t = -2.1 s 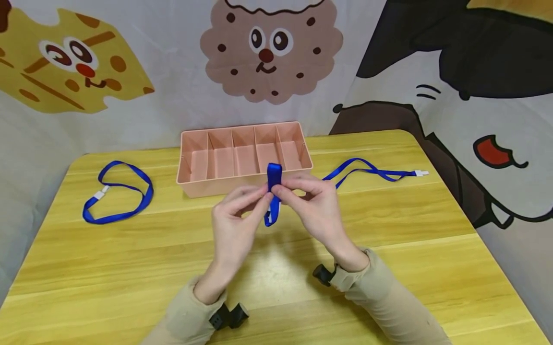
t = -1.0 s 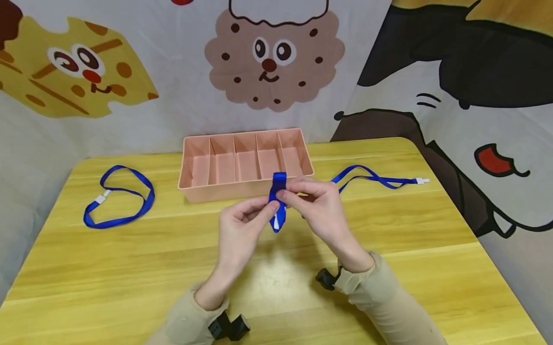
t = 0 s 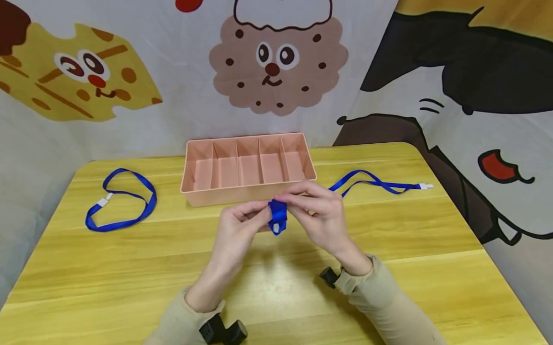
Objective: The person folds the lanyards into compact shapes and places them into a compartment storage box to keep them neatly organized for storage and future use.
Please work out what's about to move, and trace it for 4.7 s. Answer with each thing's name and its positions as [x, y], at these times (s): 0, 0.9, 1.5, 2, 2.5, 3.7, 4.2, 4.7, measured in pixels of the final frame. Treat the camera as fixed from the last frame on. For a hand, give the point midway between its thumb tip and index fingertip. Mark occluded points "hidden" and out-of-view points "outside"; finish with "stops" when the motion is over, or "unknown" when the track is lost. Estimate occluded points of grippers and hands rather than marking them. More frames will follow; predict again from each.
blue lanyard with white clip: [278, 216] [280, 221] [280, 220] [268, 204] stops
left hand: [275, 210] [278, 211] [280, 212] [266, 199] [260, 195] [263, 194] [266, 199] [266, 199]

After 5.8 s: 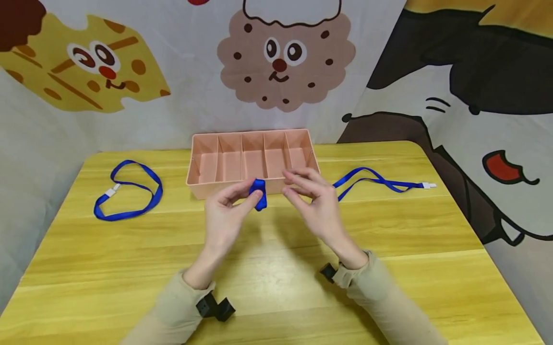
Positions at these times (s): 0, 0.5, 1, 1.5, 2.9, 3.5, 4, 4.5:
blue lanyard with white clip: [259, 194] [223, 188] [201, 178] [189, 165] [205, 152] [209, 158] [209, 162] [209, 165]
left hand: [257, 187] [222, 181] [200, 168] [190, 157] [210, 151] [213, 156] [213, 160] [214, 163]
right hand: [285, 181] [315, 161] stops

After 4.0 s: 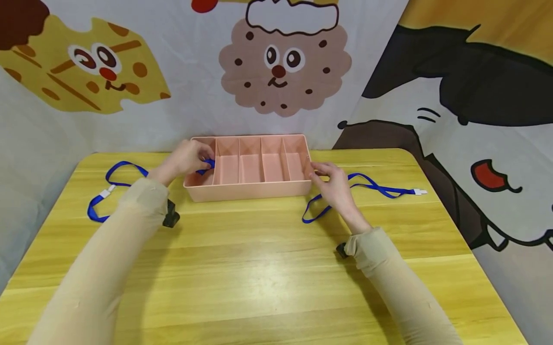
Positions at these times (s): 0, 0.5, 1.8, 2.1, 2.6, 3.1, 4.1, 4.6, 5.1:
blue lanyard with white clip: [366, 184] [366, 184] [366, 184] [366, 184] [366, 184] [366, 184] [359, 186] [345, 203] [297, 223]
left hand: [211, 163] [211, 166] [218, 150] [238, 158] [294, 194] [326, 205] [330, 205] [304, 211] [252, 225]
right hand: [313, 169] [313, 169] [334, 165] [352, 167] [380, 175] [387, 184] [382, 193] [370, 208] [324, 226]

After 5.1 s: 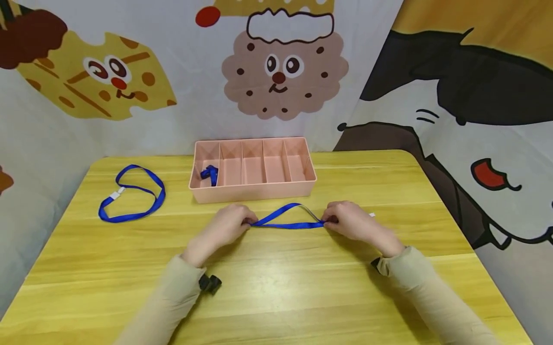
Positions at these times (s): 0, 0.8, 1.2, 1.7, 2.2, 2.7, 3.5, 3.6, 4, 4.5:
blue lanyard with white clip: [292, 218] [260, 223] [266, 227] [271, 205] [272, 204] [267, 199] [265, 199] [265, 198] [266, 197] [280, 205]
left hand: [254, 224] [238, 226] [244, 232] [244, 214] [248, 211] [223, 206] [224, 216] [226, 217] [237, 218] [273, 228]
right hand: [325, 225] [293, 234] [297, 233] [298, 213] [305, 213] [315, 199] [324, 189] [323, 189] [315, 183] [305, 176]

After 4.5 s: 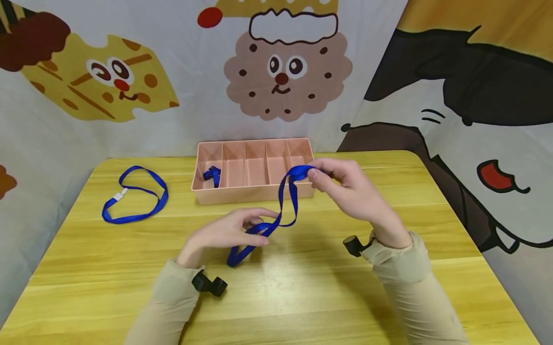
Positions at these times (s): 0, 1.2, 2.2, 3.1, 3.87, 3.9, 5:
blue lanyard with white clip: [283, 208] [285, 187] [289, 181] [296, 181] [302, 197] [301, 197] [269, 187]
left hand: [276, 230] [279, 193] [268, 198] [280, 199] [289, 220] [289, 220] [261, 197]
right hand: [309, 178] [335, 156] [357, 149] [363, 131] [359, 130] [359, 130] [340, 172]

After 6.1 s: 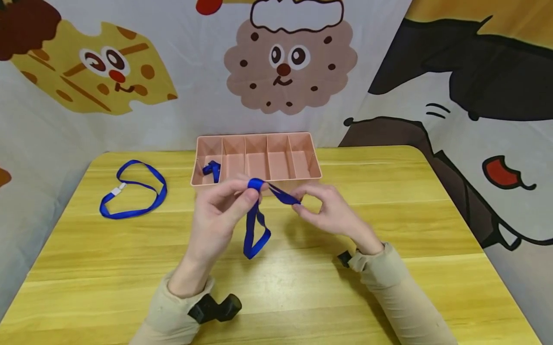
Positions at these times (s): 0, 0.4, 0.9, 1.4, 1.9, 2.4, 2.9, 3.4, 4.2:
blue lanyard with white clip: [257, 188] [267, 200] [271, 207] [273, 206] [275, 198] [283, 197] [277, 210] [275, 214] [266, 214]
left hand: [260, 190] [272, 199] [277, 200] [278, 199] [279, 201] [283, 205] [283, 203] [281, 199] [270, 187]
right hand: [294, 203] [279, 210] [275, 197] [278, 199] [294, 181] [304, 178] [288, 193] [280, 205] [271, 213]

